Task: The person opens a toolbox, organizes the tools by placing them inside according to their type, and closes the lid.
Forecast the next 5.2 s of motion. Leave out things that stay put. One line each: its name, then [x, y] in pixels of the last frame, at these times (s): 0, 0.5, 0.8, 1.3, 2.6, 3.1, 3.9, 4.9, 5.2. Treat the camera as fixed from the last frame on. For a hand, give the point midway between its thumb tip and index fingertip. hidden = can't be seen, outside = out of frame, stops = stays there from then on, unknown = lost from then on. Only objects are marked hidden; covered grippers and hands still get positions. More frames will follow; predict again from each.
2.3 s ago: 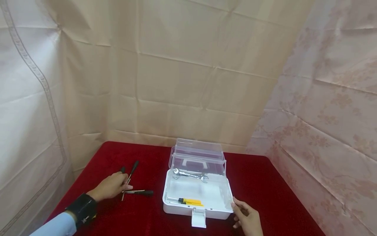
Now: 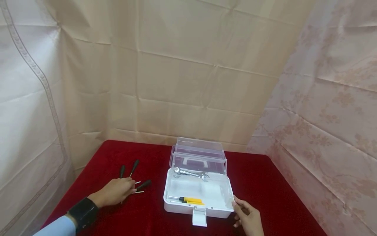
black-handled screwdriver: [140, 187] [137, 188] [137, 186] [140, 179] [147, 167] [149, 164] [153, 162] [161, 156] [161, 155]
left hand: [135, 192] [131, 189] [129, 186] [130, 182] [139, 173] [142, 170] [146, 168] [154, 161] [154, 161]

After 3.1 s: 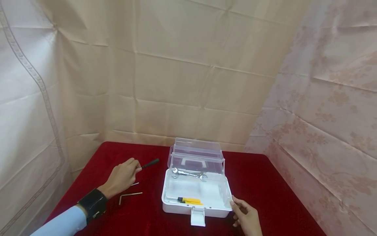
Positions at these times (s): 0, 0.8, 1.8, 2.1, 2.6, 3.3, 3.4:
black-handled screwdriver: [147, 165] [151, 163] [159, 157] [159, 155] [162, 152] [169, 152] [171, 152]
left hand: [140, 171] [145, 169] [152, 162] [152, 161] [157, 158] [163, 156] [165, 157]

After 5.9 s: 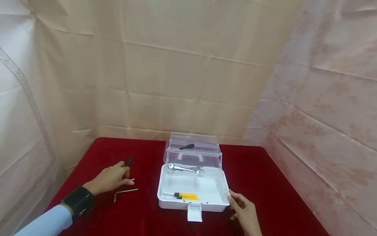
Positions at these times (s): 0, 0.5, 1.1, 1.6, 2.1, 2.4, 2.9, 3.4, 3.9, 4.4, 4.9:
black-handled screwdriver: [128, 165] [128, 165] [127, 166] [125, 168] [124, 172] [124, 172] [124, 169] [126, 166] [128, 164] [131, 162] [136, 160]
left hand: [131, 182] [124, 184] [122, 179] [118, 180] [115, 179] [115, 178] [113, 177] [116, 174] [118, 172] [122, 170] unknown

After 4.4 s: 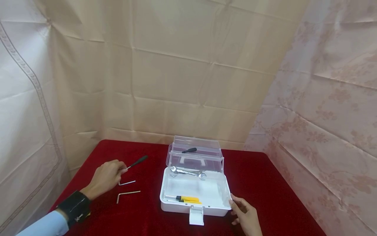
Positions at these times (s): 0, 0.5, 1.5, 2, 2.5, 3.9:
black-handled screwdriver: [135, 163] [140, 161] [148, 157] [152, 156] [158, 155] [168, 152]

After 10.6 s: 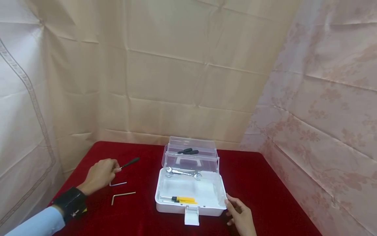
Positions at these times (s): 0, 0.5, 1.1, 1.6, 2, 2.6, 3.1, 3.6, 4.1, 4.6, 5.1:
black-handled screwdriver: [128, 164] [131, 163] [134, 160] [138, 159] [141, 158] [145, 156] [148, 156] [152, 155] [154, 153] [157, 153] [160, 152]
left hand: [119, 171] [123, 170] [126, 166] [130, 165] [132, 164] [137, 162] [140, 161] [144, 159] [147, 158] [149, 158] [152, 157]

